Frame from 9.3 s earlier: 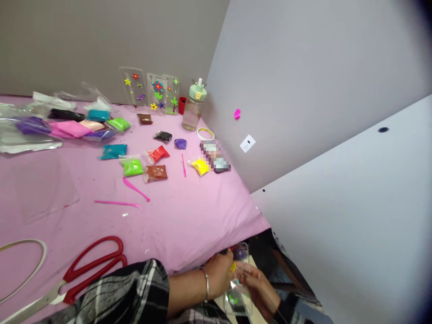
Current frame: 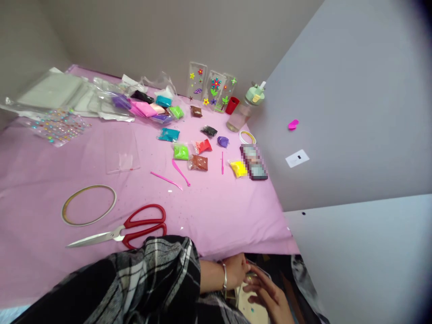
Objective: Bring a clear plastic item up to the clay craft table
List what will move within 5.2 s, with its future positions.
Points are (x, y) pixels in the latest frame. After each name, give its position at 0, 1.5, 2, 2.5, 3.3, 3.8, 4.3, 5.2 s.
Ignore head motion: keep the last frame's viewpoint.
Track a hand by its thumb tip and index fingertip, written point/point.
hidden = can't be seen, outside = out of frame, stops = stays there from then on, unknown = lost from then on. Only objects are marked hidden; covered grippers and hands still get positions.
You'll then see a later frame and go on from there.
plain clear phone case: hidden (249, 291) (244, 259) (233, 194) (130, 148) (134, 146) (132, 148) (150, 155)

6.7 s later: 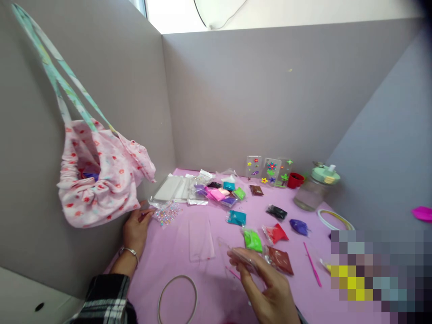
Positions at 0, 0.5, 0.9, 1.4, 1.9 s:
left hand: (153, 210)/(146, 200) (154, 211)/(148, 202) (154, 209)/(152, 204) (142, 209)/(147, 206) (212, 243)/(208, 253)
right hand: (240, 265)/(232, 253) (240, 266)/(231, 254) (240, 266)/(231, 255) (240, 259)/(234, 249) (246, 249)/(243, 236)

